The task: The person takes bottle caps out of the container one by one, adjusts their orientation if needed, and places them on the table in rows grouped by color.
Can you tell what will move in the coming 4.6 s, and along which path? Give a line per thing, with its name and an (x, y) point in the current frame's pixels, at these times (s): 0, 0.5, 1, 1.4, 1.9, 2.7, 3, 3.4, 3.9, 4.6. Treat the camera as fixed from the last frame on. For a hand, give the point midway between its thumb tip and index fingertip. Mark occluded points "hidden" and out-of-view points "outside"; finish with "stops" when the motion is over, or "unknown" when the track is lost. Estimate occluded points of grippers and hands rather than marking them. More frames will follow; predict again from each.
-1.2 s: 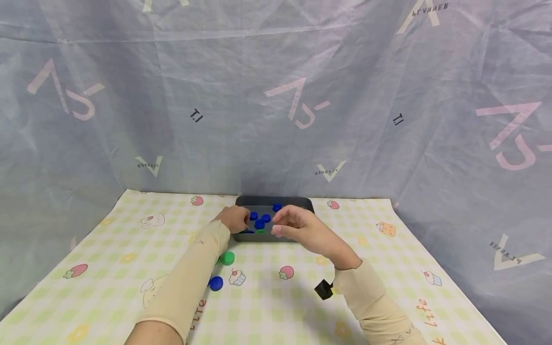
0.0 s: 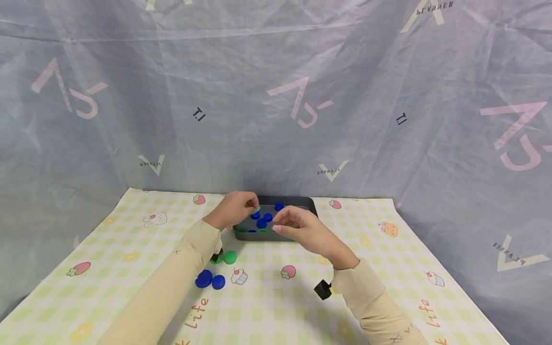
green bottle cap: (256, 211) (273, 221) (266, 221) (250, 237) (248, 256) stops
left hand: (257, 211) (271, 224) (248, 211) (235, 204) (237, 209) (239, 211) (241, 213) (242, 214) (245, 217) (249, 222)
right hand: (275, 227) (269, 222) (264, 223) (247, 240) (248, 256) (248, 260) (248, 260) (249, 259) (256, 244) (262, 232)

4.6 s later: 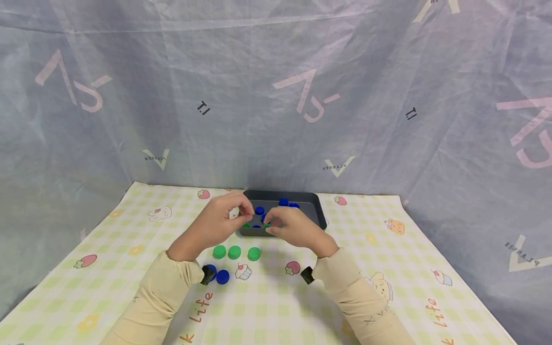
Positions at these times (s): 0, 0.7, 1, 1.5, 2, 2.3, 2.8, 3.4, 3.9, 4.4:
blue bottle cap: (266, 219) (266, 219) (266, 219) (266, 219) hidden hidden hidden (272, 210) (277, 208) (269, 209)
left hand: (253, 218) (272, 196) (283, 184) (272, 211) (267, 221) (267, 224) (267, 219) (272, 211) (276, 209) (269, 209)
right hand: (266, 229) (275, 215) (284, 207) (280, 214) (277, 217) (277, 218) (277, 218) (279, 208) (275, 210) (267, 211)

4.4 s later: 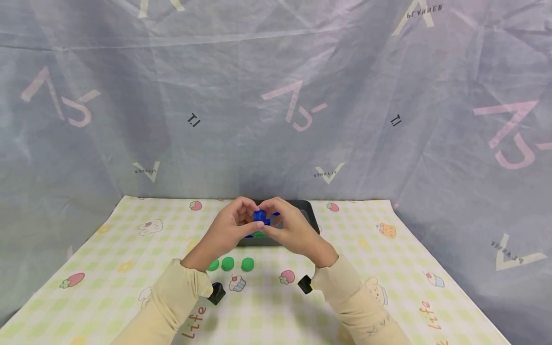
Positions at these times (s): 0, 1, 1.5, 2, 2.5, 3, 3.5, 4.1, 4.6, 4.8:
blue bottle cap: (260, 217) (239, 269) (238, 285) stops
left hand: (261, 217) (228, 205) (227, 206) (237, 214) (242, 220) (244, 230) (250, 216) (260, 222) (261, 234) (259, 236)
right hand: (258, 219) (238, 273) (238, 289) (238, 291) (244, 268) (259, 245) (261, 245) (266, 239) stops

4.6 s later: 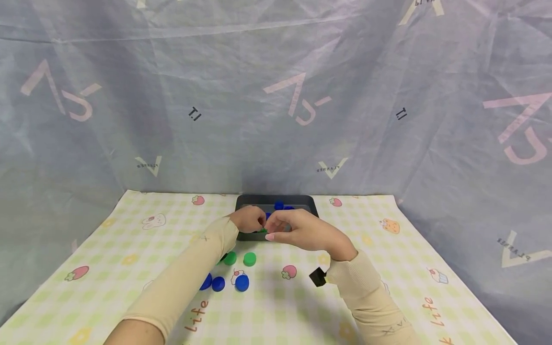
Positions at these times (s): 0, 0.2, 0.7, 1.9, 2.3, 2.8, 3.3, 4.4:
green bottle cap: (263, 230) (263, 230) (262, 228) (261, 209) (259, 207) (256, 212) (255, 213) (262, 259)
left hand: (263, 229) (261, 232) (257, 231) (260, 216) (258, 218) (256, 222) (249, 218) (243, 220)
right hand: (268, 237) (267, 236) (268, 236) (269, 235) (264, 220) (257, 218) (257, 217) (261, 266)

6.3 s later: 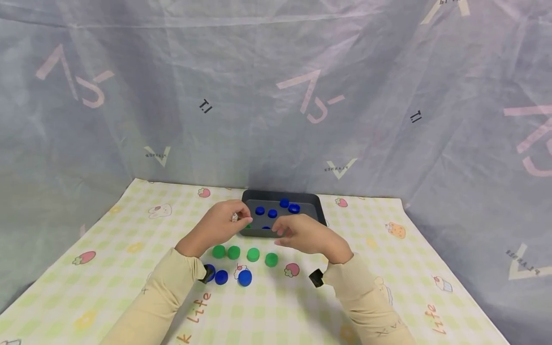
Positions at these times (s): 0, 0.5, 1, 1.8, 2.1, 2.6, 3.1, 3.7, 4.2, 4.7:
dark blue bottle cap: (267, 228) (267, 228) (267, 228) hidden hidden hidden (269, 226) (270, 203) (261, 226) (262, 234)
left hand: (252, 222) (256, 217) (268, 203) (273, 228) (272, 229) (268, 229) (267, 227) (271, 203) (262, 225) (256, 230)
right hand: (275, 239) (276, 239) (279, 237) (277, 238) (276, 239) (276, 240) (277, 239) (282, 223) (266, 225) (259, 240)

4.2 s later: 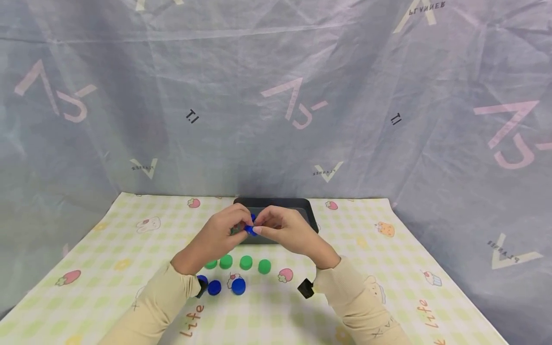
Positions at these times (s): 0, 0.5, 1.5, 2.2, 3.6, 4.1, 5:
dark blue bottle cap: (250, 230) (252, 238) (255, 293) (257, 292) (263, 294) stops
left hand: (252, 230) (247, 235) (237, 234) (237, 236) (247, 229) (257, 200) (255, 215)
right hand: (255, 229) (250, 244) (260, 297) (258, 295) (279, 260) (275, 254) (273, 252)

